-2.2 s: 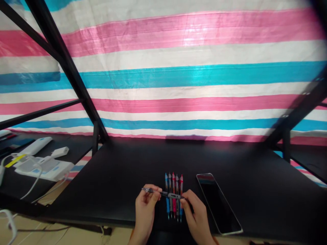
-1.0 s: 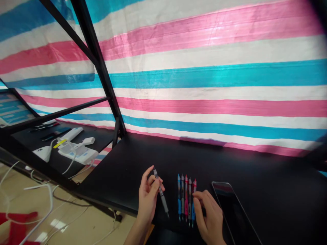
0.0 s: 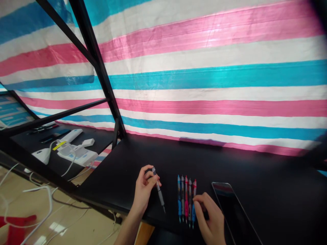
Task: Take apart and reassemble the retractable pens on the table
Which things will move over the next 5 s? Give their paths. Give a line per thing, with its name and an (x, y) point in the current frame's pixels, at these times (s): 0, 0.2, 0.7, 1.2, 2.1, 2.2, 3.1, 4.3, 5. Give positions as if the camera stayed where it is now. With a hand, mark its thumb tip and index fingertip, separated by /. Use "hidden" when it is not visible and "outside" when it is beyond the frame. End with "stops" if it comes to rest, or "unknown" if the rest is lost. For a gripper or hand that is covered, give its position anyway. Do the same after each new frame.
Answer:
gray retractable pen: (159, 189) (158, 189) (154, 186) (151, 187) (148, 184) stops
blue retractable pen: (179, 198) (179, 198) (179, 198) (179, 198) (176, 197) (174, 198) (179, 191) stops
left hand: (158, 175)/(153, 168) (157, 174)/(153, 166) (156, 173)/(153, 165) (153, 173)/(153, 169) (173, 197)/(179, 200) (173, 196)/(180, 200) (175, 187)/(185, 190) (174, 187)/(171, 184) (173, 186)/(170, 184)
right hand: (197, 202)/(193, 206) (197, 202)/(194, 208) (198, 202)/(194, 211) (199, 201)/(194, 211) (203, 200)/(196, 208) (202, 199)/(196, 208) (195, 196)/(191, 204) stops

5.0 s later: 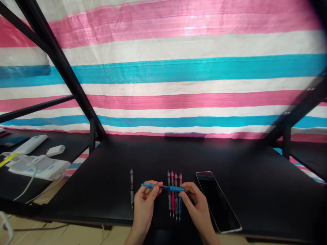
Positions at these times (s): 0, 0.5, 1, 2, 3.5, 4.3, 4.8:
blue retractable pen: (163, 187) (168, 186) (169, 187) (164, 186) (162, 192) (148, 196) (144, 195)
left hand: (158, 186)/(155, 183) (153, 184)/(151, 182) (153, 185)/(152, 183) (159, 186)/(158, 185) (156, 187)/(156, 185) (144, 181)/(139, 171) (141, 179)/(137, 170)
right hand: (181, 189)/(179, 194) (188, 188)/(188, 189) (190, 190)/(189, 190) (182, 194)/(181, 184) (181, 196)/(182, 210) (183, 195)/(179, 191) (182, 196)/(178, 193)

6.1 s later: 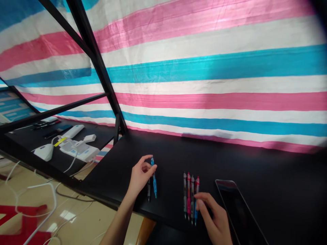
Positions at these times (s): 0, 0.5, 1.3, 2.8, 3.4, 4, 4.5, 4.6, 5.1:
gray retractable pen: (185, 195) (185, 195) (183, 192) (180, 190) (180, 189) (180, 189) (184, 189) stops
left hand: (157, 164)/(154, 158) (155, 170)/(156, 163) (177, 193)/(186, 198) (173, 185)/(171, 184) (174, 185)/(172, 183) (174, 185)/(172, 183) (169, 182)/(168, 181) stops
right hand: (199, 200)/(195, 200) (198, 200)/(194, 201) (206, 196)/(200, 198) (197, 198)/(194, 199) (200, 195)/(197, 200) (199, 194)/(195, 198) (210, 198)/(211, 199) (211, 198)/(211, 200) (213, 199)/(213, 199)

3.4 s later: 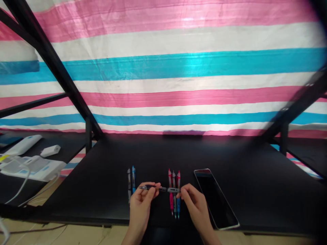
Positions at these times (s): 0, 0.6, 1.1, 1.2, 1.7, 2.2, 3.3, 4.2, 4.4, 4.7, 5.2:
right hand: (181, 190)/(179, 196) (179, 190)/(176, 194) (189, 191)/(190, 192) (190, 191)/(191, 192) (192, 191)/(192, 192) (182, 194)/(180, 192) (182, 192)/(181, 203) (180, 195)/(179, 189) (178, 195)/(176, 193) (178, 195)/(176, 194) (181, 193)/(182, 208)

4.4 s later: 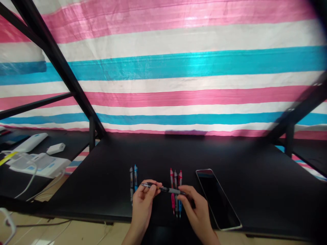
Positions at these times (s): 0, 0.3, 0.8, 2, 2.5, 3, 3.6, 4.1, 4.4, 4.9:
gray retractable pen: (163, 189) (164, 189) (163, 193) (151, 189) (149, 188) (147, 185) (139, 177) (137, 186) (141, 175) (141, 175)
left hand: (155, 185)/(155, 183) (156, 184)/(155, 183) (157, 186)/(157, 185) (148, 175)/(142, 166) (149, 172)/(143, 165) (147, 170)/(141, 163) (142, 164)/(139, 156) (141, 170)/(141, 164) (158, 182)/(164, 177) (166, 189)/(173, 194)
right hand: (180, 194)/(178, 192) (180, 194)/(178, 194) (183, 192)/(184, 208) (183, 197)/(177, 204) (181, 199)/(176, 205) (181, 197)/(177, 206) (181, 197)/(177, 208) (180, 196)/(177, 208) (191, 189)/(184, 195) (195, 186)/(188, 192)

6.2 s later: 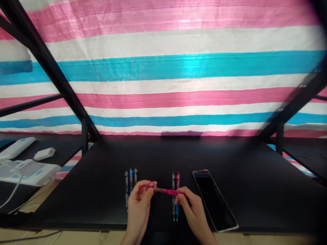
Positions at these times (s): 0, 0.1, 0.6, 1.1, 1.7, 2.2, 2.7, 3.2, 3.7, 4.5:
left hand: (152, 187)/(148, 182) (155, 189)/(150, 179) (157, 189)/(152, 186) (153, 190)/(149, 186) (152, 189)/(149, 187) (152, 189)/(149, 186) (146, 189)/(143, 188) (146, 189)/(143, 189) (153, 190)/(150, 188) (152, 190)/(151, 188)
right hand: (178, 193)/(176, 203) (181, 191)/(178, 204) (180, 196)/(175, 193) (180, 192)/(178, 196) (185, 188)/(180, 199) (182, 189)/(181, 201) (196, 188)/(193, 197) (197, 190)/(195, 199) (183, 195)/(180, 199) (179, 195)/(177, 197)

